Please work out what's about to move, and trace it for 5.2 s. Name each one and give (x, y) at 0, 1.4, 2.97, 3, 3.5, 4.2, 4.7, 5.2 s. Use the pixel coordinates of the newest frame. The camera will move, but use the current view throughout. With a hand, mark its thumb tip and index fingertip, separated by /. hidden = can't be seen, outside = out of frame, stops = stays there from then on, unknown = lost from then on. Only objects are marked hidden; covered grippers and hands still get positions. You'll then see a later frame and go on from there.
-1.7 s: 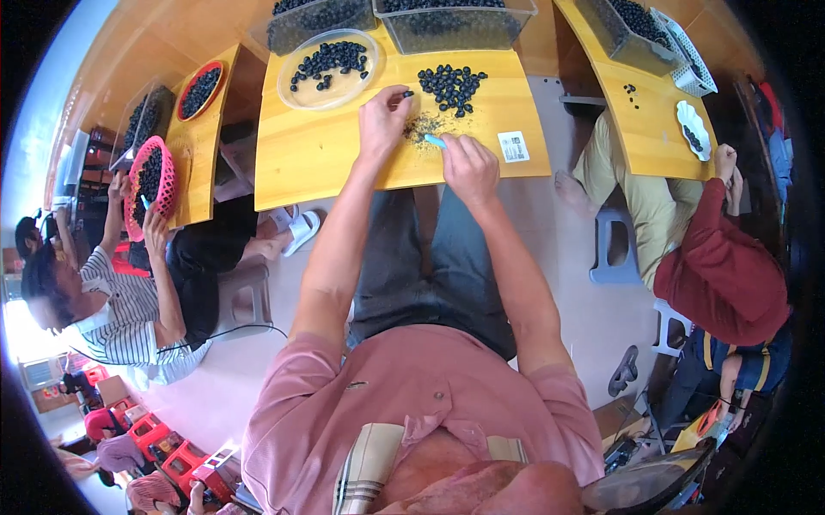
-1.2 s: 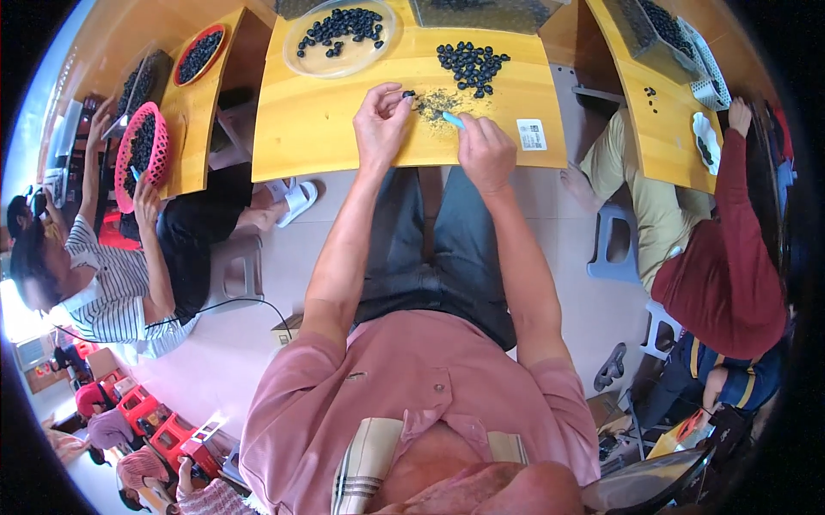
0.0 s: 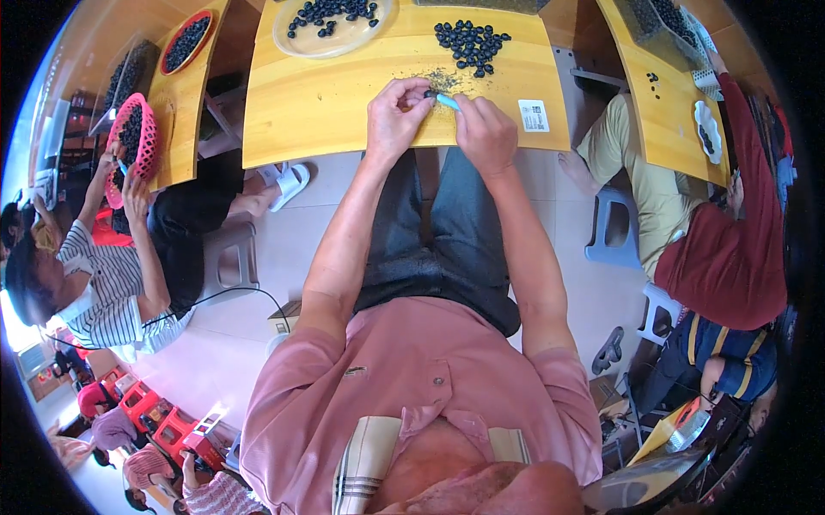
black oval seed: hidden (440, 42) (432, 92) (431, 93) (430, 92) (430, 90) (370, 7) hidden
left hand: (430, 99)/(426, 84) (438, 48)/(440, 38) (434, 99)/(425, 77) (434, 99)/(425, 76) (432, 98)/(424, 76) (428, 96)/(427, 82) (376, 16)/(379, 5) (433, 50)/(428, 42)

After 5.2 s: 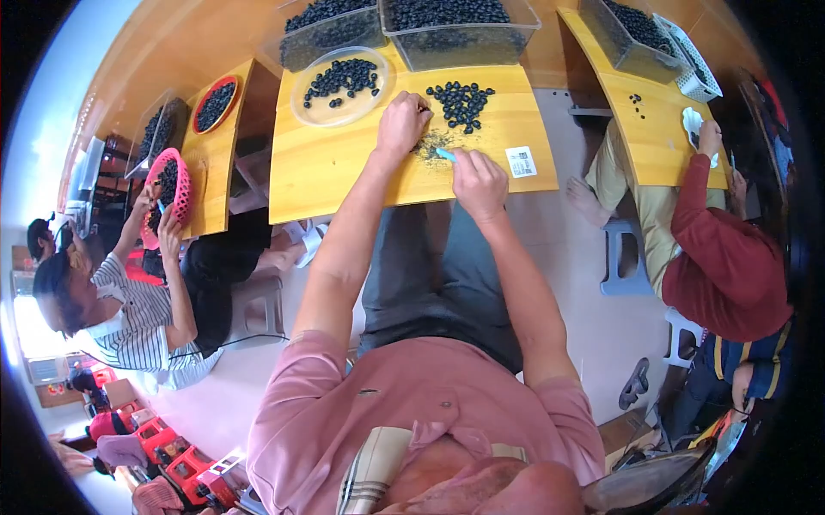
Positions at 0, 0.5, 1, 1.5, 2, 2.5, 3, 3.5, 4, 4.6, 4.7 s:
black oval seed: (421, 108) (416, 143) (427, 152) (426, 152) (375, 122) hidden hidden hidden hidden hidden hidden
black oval seed: hidden hidden hidden hidden hidden (425, 90) (414, 110) (419, 146) (427, 155) stops
left hand: (427, 112)/(423, 104) (419, 145)/(416, 141) (429, 157)/(426, 144) (429, 159)/(425, 144) (379, 127)/(374, 118) (420, 95)/(427, 82) (423, 112)/(415, 107) (420, 150)/(415, 143) (429, 160)/(423, 143) (427, 158)/(419, 140) (428, 159)/(417, 140)

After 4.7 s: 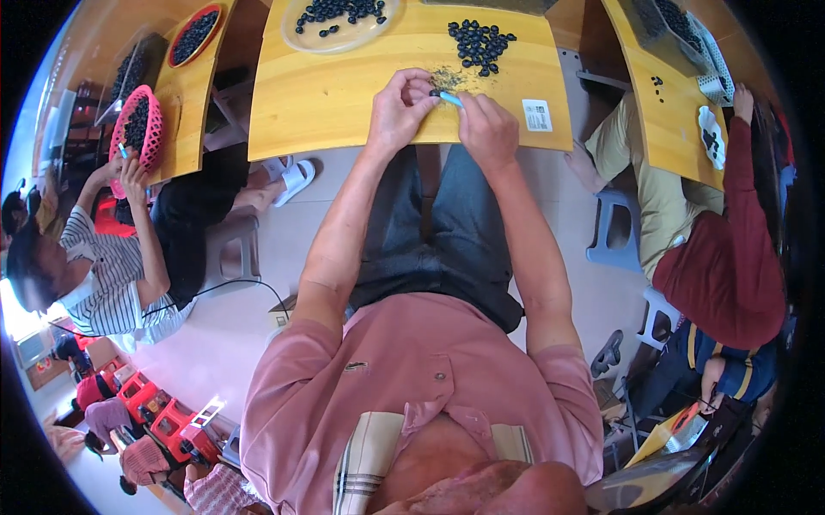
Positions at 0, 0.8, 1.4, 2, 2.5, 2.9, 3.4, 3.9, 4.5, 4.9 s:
small light-blue knife: (450, 98) (462, 103) (467, 101) (452, 98) (461, 94) (463, 93) (450, 89) (438, 98) stops
black oval seed: hidden hidden hidden hidden (456, 61) (423, 53) (420, 86) (424, 91) stops
left hand: (435, 99)/(426, 77) (441, 109)/(436, 91) (441, 104)/(442, 96) (359, 28)/(357, 15) (463, 68)/(460, 55) (430, 67)/(422, 60) (417, 91)/(418, 80) (426, 95)/(421, 81) stops

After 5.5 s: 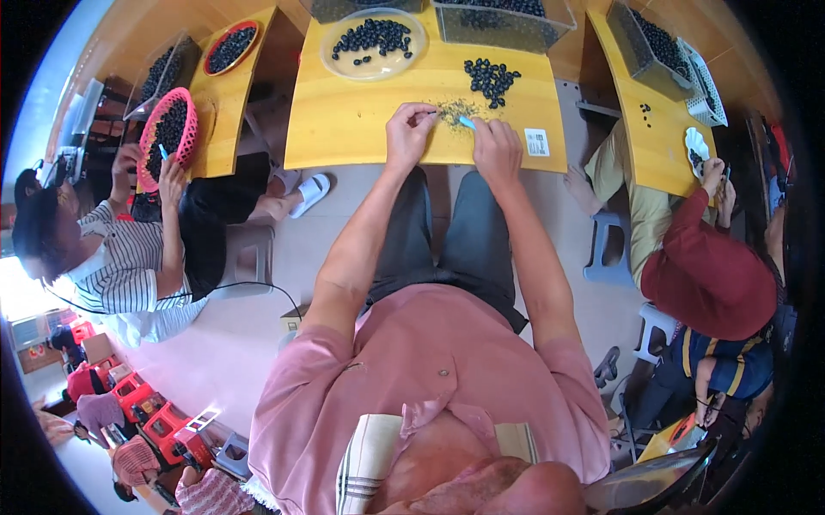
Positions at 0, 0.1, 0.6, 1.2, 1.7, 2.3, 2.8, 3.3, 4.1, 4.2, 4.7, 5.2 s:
black oval seed: hidden hidden (468, 83) (430, 91) (448, 115) (446, 118) (448, 117) (448, 117) (439, 110) (429, 99) hidden hidden
left hand: (434, 115)/(433, 108) (422, 100)/(421, 94) (468, 90)/(462, 79) (433, 96)/(428, 90) (449, 120)/(447, 110) (449, 121)/(446, 105) (450, 123)/(446, 107) (450, 122)/(445, 106) (441, 115)/(435, 102) (427, 103)/(422, 93) (461, 80)/(468, 71) (467, 89)/(469, 80)

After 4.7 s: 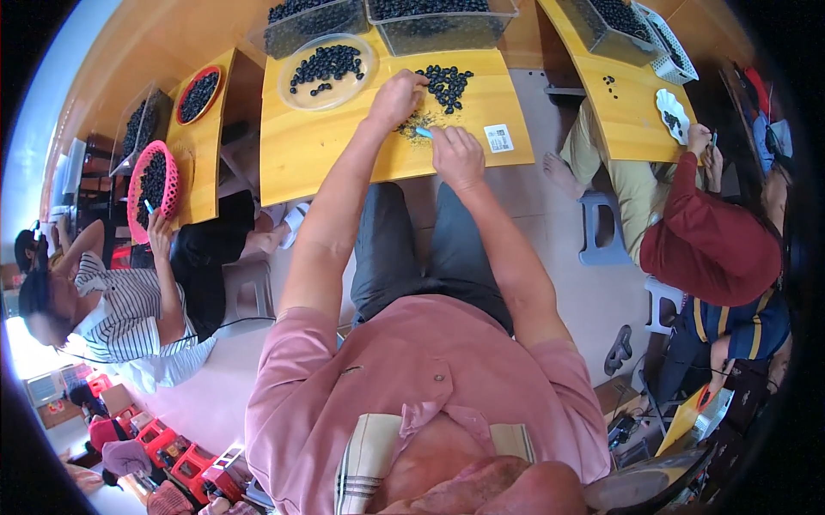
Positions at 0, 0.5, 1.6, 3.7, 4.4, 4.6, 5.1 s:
black oval seed: hidden (427, 94) (400, 138) (408, 137) (408, 139) (403, 137) hidden
left hand: (417, 92)/(424, 81) (426, 100)/(427, 91) (406, 141)/(404, 133) (413, 142)/(403, 128) (412, 141)/(402, 127) (407, 142)/(401, 130) (355, 73)/(351, 58)

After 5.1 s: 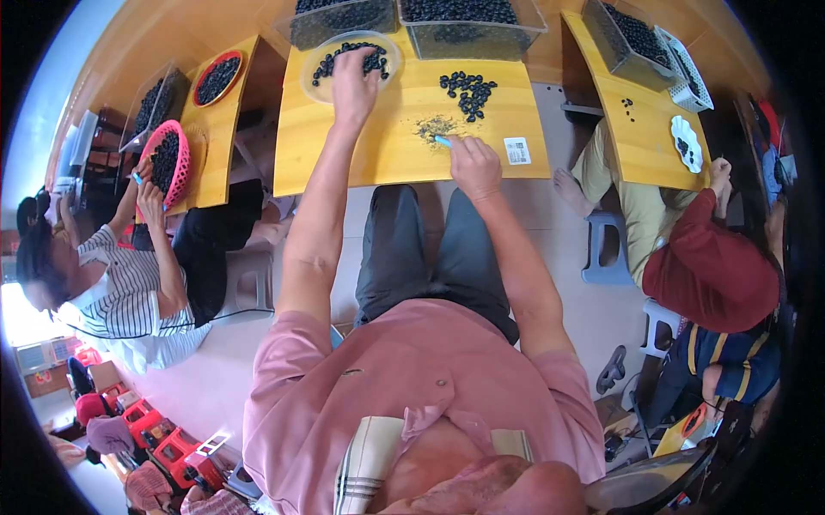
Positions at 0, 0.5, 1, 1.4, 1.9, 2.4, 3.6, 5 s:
black oval seed: hidden (443, 96) (410, 111) (426, 139) (426, 141) (428, 141) (383, 64) hidden
left hand: (377, 72)/(375, 56) (443, 99)/(446, 93) (412, 115)/(409, 109) (428, 144)/(422, 131) (430, 146)/(423, 129) (429, 146)/(422, 130) (388, 67)/(389, 58) (418, 131)/(416, 127)

